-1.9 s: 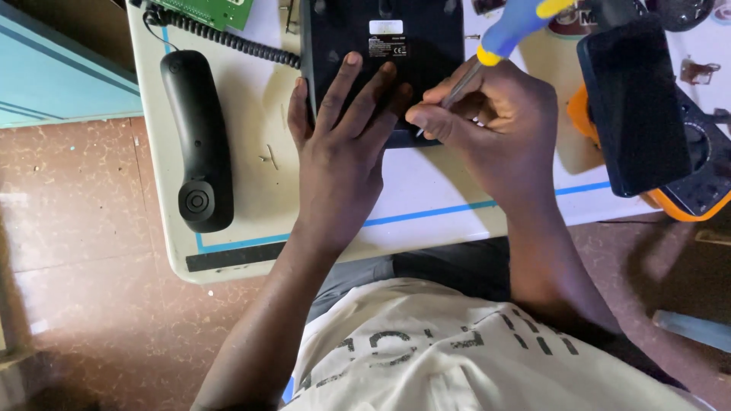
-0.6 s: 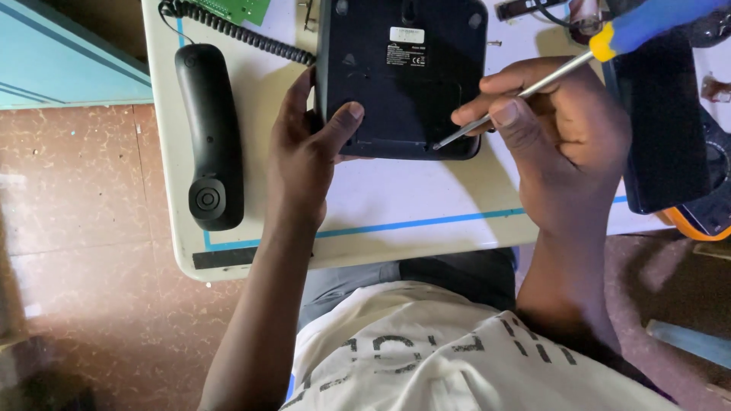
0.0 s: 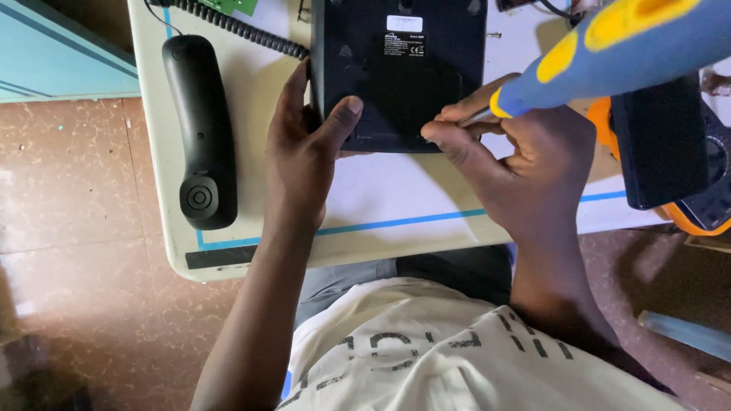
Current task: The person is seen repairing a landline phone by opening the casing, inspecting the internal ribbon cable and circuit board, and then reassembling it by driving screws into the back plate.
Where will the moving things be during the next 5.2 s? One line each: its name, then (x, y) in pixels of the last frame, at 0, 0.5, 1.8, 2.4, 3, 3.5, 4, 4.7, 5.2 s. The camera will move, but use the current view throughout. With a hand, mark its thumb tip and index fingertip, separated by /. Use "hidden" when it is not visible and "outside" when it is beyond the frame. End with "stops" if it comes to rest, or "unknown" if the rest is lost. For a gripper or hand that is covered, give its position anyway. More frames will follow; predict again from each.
black landline phone base: (397, 66) (395, 68) (397, 64) (398, 67) (375, 20) (433, 92) (432, 91) (423, 93) (459, 69)
blue and yellow screwdriver: (505, 103) (530, 62) (511, 84) (560, 56) (551, 48) (548, 52) outside stops
left hand: (352, 100)/(332, 57) (352, 100)/(334, 63) (348, 106)/(324, 58) (350, 106)/(329, 62) (360, 63)/outside (364, 165)/(401, 151) (349, 138)/(335, 87) (320, 105)/(319, 57) (364, 110)/(354, 59)
right hand: (421, 124)/(443, 117) (444, 110)/(447, 93) (448, 118)/(458, 117) (508, 96)/(493, 61) (539, 77)/(525, 75) (542, 85)/(530, 73) (549, 79)/(537, 55) (515, 135)/(539, 44) (532, 96)/(550, 40)

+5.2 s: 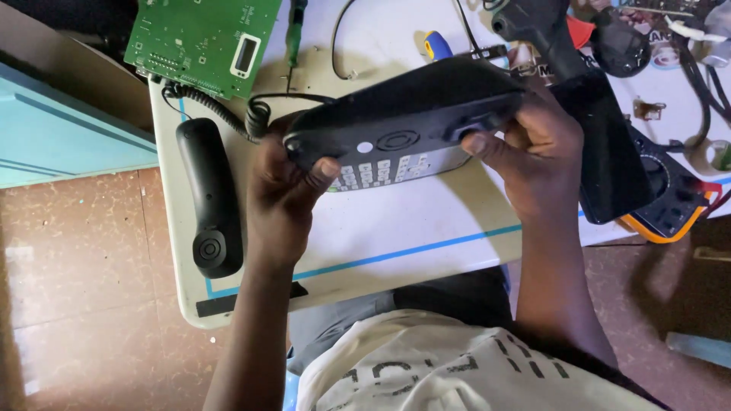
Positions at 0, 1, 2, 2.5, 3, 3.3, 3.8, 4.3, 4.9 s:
black landline phone base: (405, 123) (415, 142) (414, 123) (400, 113) (403, 126) (397, 111) (386, 112) (383, 132) (380, 196)
left hand: (332, 161)/(324, 123) (347, 139)/(335, 101) (356, 147)/(348, 138) (347, 148)/(350, 132) (355, 136)/(368, 136) (353, 125)/(365, 124) (341, 134)/(297, 76) (350, 176)/(311, 122) (348, 181)/(326, 167)
right hand: (467, 138)/(476, 95) (463, 133)/(462, 83) (436, 174)/(442, 132) (506, 105)/(493, 66) (409, 188)/(390, 148) (391, 165)/(388, 133) (471, 161)/(493, 73) (470, 153)/(463, 89) (464, 145)/(458, 134)

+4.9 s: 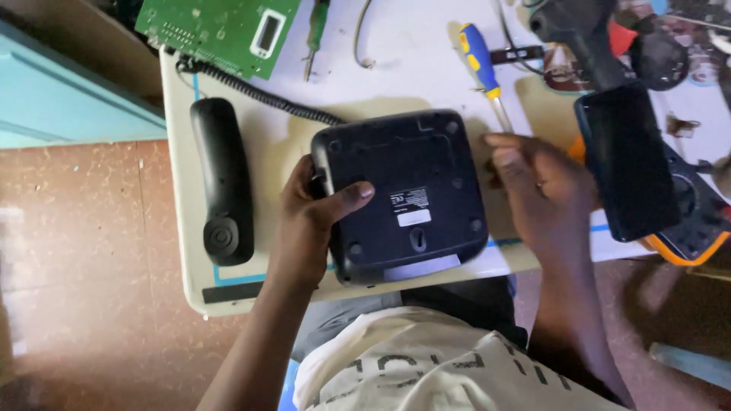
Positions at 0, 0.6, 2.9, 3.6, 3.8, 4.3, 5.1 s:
black landline phone base: (400, 196) (421, 184) (425, 193) stops
blue and yellow screwdriver: (492, 92) (520, 89) hidden (448, 54) (439, 59) (436, 39) (429, 48)
left hand: (374, 180)/(349, 162) (387, 164)/(338, 110) (411, 72)/(402, 65) (398, 107)/(420, 103) (389, 110)/(416, 107) (427, 96)/(428, 96) (398, 114)/(417, 117)
right hand: (493, 151)/(488, 139) (528, 128)/(514, 109) unknown

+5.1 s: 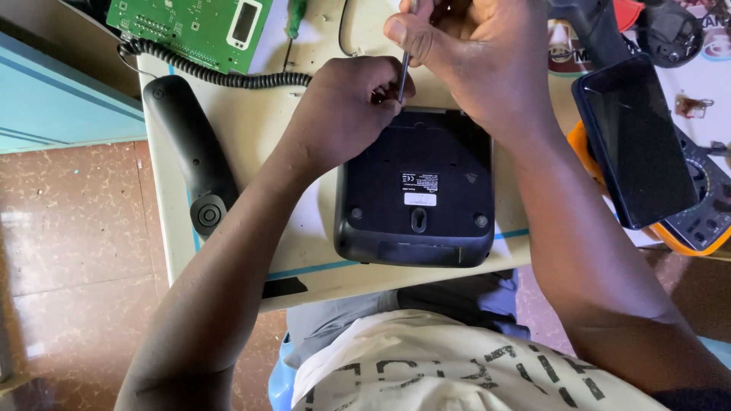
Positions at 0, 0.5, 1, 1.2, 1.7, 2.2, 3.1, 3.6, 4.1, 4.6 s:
blue and yellow screwdriver: (410, 29) (449, 9) (442, 20) (441, 23) (444, 21) outside outside outside outside outside
small green screwdriver: (295, 23) (295, 23) (295, 23) (295, 23) (295, 23) (292, 2) (293, 6) (299, 5) (312, 2) (312, 2)
left hand: (384, 104)/(406, 106) (256, 69)/(274, 56) (265, 69)/(291, 57) (264, 70)/(291, 55) (267, 66)/(284, 46) (283, 53)/(309, 42) (303, 67)/(322, 48) (319, 61)/(311, 58) (313, 53)/(317, 49) (323, 58)/(347, 49)
right hand: (391, 16)/(420, 25) outside outside outside outside outside outside outside outside outside

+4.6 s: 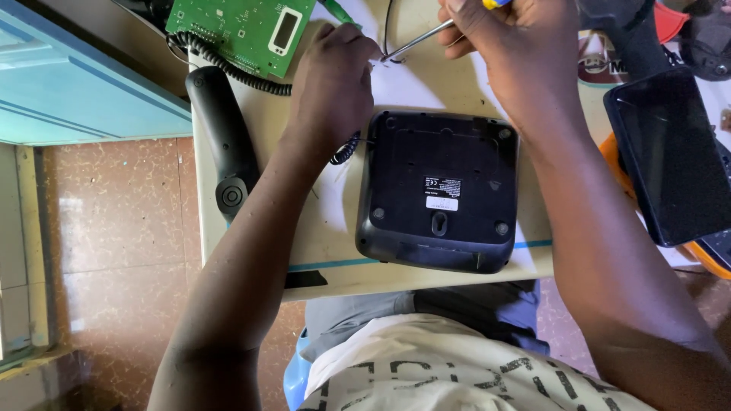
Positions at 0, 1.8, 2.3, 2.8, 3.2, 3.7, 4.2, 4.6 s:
blue and yellow screwdriver: (488, 5) hidden hidden hidden (440, 57) (443, 60) (449, 51) (442, 52)
small metal screw: hidden hidden (399, 51) (421, 76) (421, 107) (424, 109) (425, 105) (421, 112)
left hand: (354, 64)/(377, 56) (362, 65)/(382, 52) (398, 59)/(396, 47) (420, 84)/(420, 69) (419, 103)/(425, 103) (417, 100)/(431, 105) (424, 106)/(423, 112) (405, 103)/(421, 117)

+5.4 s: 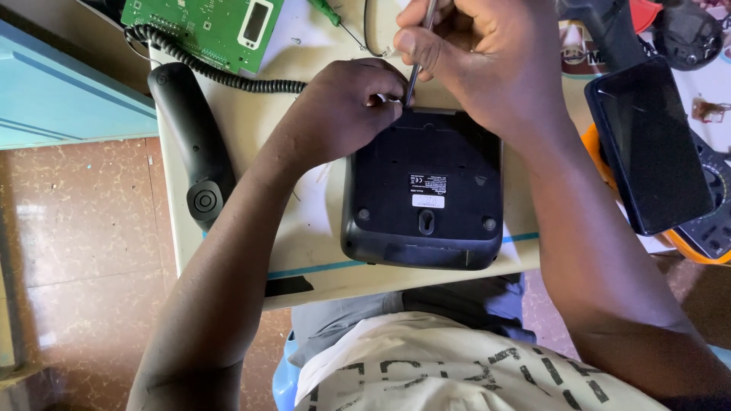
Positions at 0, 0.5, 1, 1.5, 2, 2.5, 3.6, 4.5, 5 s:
blue and yellow screwdriver: (429, 17) (442, 2) (451, 10) (426, 31) (439, 18) (438, 10) hidden (446, 27) (370, 60)
left hand: (394, 108)/(400, 112) (397, 131)/(400, 110) (396, 128)/(396, 109) (395, 129)/(400, 106) (396, 128)/(400, 108) (396, 129)/(399, 108) (405, 113)/(407, 117) (293, 45)/(297, 54) (282, 92)/(303, 99)
right hand: (399, 29)/(409, 30) (402, 59)/(402, 59) (408, 70)/(407, 60) (394, 80)/(420, 73) (396, 74)/(418, 56) (406, 74)/(401, 57) unknown

